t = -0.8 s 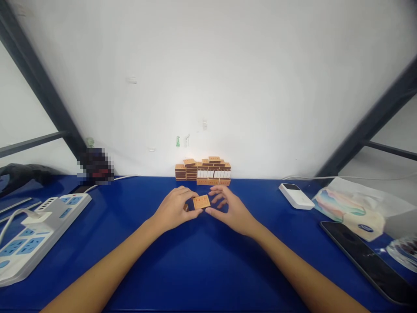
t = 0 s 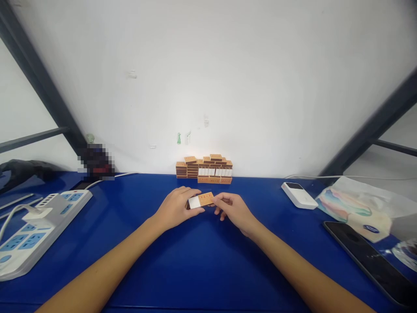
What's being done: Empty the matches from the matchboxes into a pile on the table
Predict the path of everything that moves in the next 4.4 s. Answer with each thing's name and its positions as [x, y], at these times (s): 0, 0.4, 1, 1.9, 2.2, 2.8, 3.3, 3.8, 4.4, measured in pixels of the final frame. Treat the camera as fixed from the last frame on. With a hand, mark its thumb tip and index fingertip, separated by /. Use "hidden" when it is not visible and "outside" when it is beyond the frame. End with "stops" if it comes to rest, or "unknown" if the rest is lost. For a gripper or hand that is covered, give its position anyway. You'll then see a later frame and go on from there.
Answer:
orange matchbox sleeve: [206, 199] [207, 198] [215, 193] [243, 178] [235, 177] stops
white matchbox tray: [194, 203] [195, 200] [198, 196] [182, 184] [183, 185] [221, 190] [250, 193] stops
orange matchbox: hidden hidden hidden [178, 204] [178, 204] [180, 206] [182, 208] [167, 203] [153, 202]
orange matchbox: hidden hidden hidden [181, 212] [181, 212] hidden hidden [173, 209] hidden
left hand: [204, 211]/[202, 193] [203, 207]/[201, 198] [201, 202]/[200, 191] [182, 178]/[185, 187] [182, 179]/[185, 187] [201, 206]/[203, 189] [195, 221]/[192, 203] [173, 217]/[173, 210] [197, 219]/[197, 207]
right hand: [211, 197]/[211, 205] [213, 196]/[212, 203] [220, 192]/[221, 199] [249, 178]/[249, 181] [237, 177]/[240, 181] [201, 210]/[187, 201] [250, 186]/[250, 189] [206, 204]/[202, 206] [207, 200]/[205, 202]

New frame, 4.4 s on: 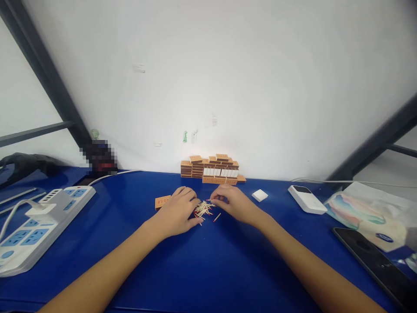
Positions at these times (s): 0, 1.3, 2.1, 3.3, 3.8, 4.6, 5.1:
bunch of matches: [204, 209] [205, 209] [207, 207] [195, 202] [196, 202] [196, 191] [196, 191]
left hand: [203, 220]/[202, 208] [195, 216]/[192, 216] [206, 208]/[203, 203] [189, 203]/[188, 201] [188, 199]/[186, 202] [191, 191]/[190, 190] [195, 218]/[196, 215]
right hand: [213, 201]/[211, 203] [210, 210]/[211, 211] [219, 210]/[215, 211] [199, 198]/[201, 200] [202, 202]/[203, 201] [215, 203]/[216, 203] [220, 200]/[221, 202]

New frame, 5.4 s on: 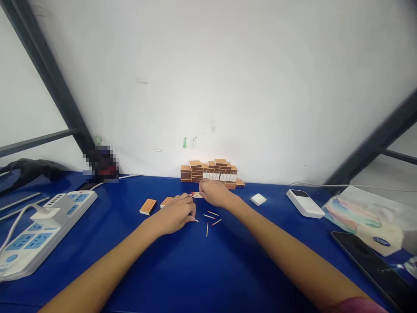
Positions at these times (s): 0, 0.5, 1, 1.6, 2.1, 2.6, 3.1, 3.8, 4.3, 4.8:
left hand: [196, 218]/[192, 220] [193, 195]/[198, 193] [193, 189]/[194, 186] [191, 192]/[195, 184] [179, 189]/[180, 186] [180, 192]/[181, 190] [189, 198]/[190, 186] [192, 197]/[194, 191] [191, 196]/[192, 189] [189, 195]/[191, 188]
right hand: [201, 191]/[202, 193] [215, 213]/[217, 215] [201, 192]/[202, 194] [197, 189]/[199, 195] [193, 200]/[195, 199] [196, 193]/[199, 194] [210, 197]/[213, 196] [213, 197]/[215, 199] [216, 197]/[220, 200] [215, 202]/[219, 205]

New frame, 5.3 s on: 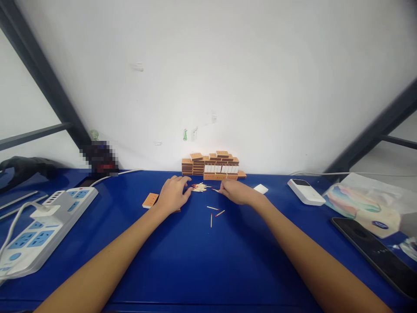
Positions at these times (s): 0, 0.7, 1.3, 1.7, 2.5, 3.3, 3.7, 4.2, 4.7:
left hand: [190, 188]/[191, 181] [190, 188]/[190, 181] [190, 192]/[190, 193] [191, 191]/[191, 191] [192, 191]/[191, 192] [191, 189]/[188, 191] [190, 189]/[188, 191] [187, 187]/[185, 188] [186, 186]/[183, 188]
right hand: [220, 190]/[223, 193] [216, 189]/[217, 190] [208, 181]/[209, 183] [211, 184]/[212, 186] [211, 178]/[206, 176] [209, 209]/[212, 207] [207, 201]/[208, 202] [201, 181]/[202, 184] [213, 184]/[213, 186]

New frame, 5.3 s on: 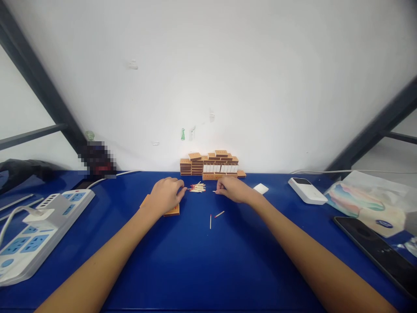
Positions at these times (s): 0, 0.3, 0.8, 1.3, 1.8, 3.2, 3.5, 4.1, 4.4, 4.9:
orange matchbox sleeve: [173, 210] [173, 210] [173, 210] [173, 210] [173, 210] [173, 210] [171, 211] [196, 198] [208, 199] [206, 208]
left hand: [184, 188]/[181, 191] [185, 188]/[181, 191] [184, 188]/[181, 190] [184, 187]/[181, 189] [181, 191]/[181, 190] [175, 186]/[173, 186] [176, 214]/[172, 208] [202, 201]/[195, 197] [208, 208]/[208, 190] [209, 218]/[209, 203]
right hand: [217, 192]/[220, 194] [215, 190]/[218, 193] [204, 184]/[203, 186] [198, 185]/[199, 183] [225, 213]/[226, 215] [207, 187]/[208, 187] [198, 184]/[199, 182] [200, 198]/[203, 197] [212, 193]/[207, 194] [206, 199]/[207, 197]

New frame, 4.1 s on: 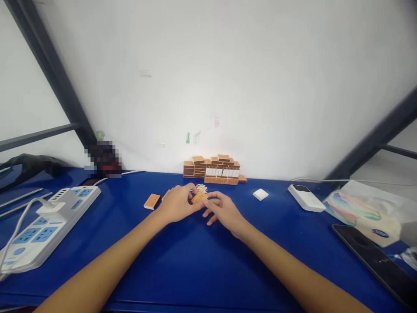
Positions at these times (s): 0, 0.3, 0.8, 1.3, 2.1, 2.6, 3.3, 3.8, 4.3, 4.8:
orange matchbox sleeve: [199, 199] [211, 200] [209, 208] [207, 201] [200, 205] [199, 211] [196, 209] stops
left hand: [205, 202]/[197, 198] [211, 208]/[211, 192] [211, 219]/[211, 204] [207, 210]/[205, 195] [200, 216]/[194, 204] [210, 221]/[209, 201] [209, 220]/[207, 211] [205, 214]/[202, 208] [210, 218]/[208, 211] [209, 219]/[208, 210]
right hand: [203, 199]/[205, 198] [214, 195]/[209, 195] [209, 200]/[209, 198] [212, 205]/[211, 206] [219, 208]/[220, 212] [222, 209]/[221, 208] [212, 221]/[213, 214] [218, 222]/[222, 225] [215, 212]/[215, 214] [211, 218]/[212, 214]

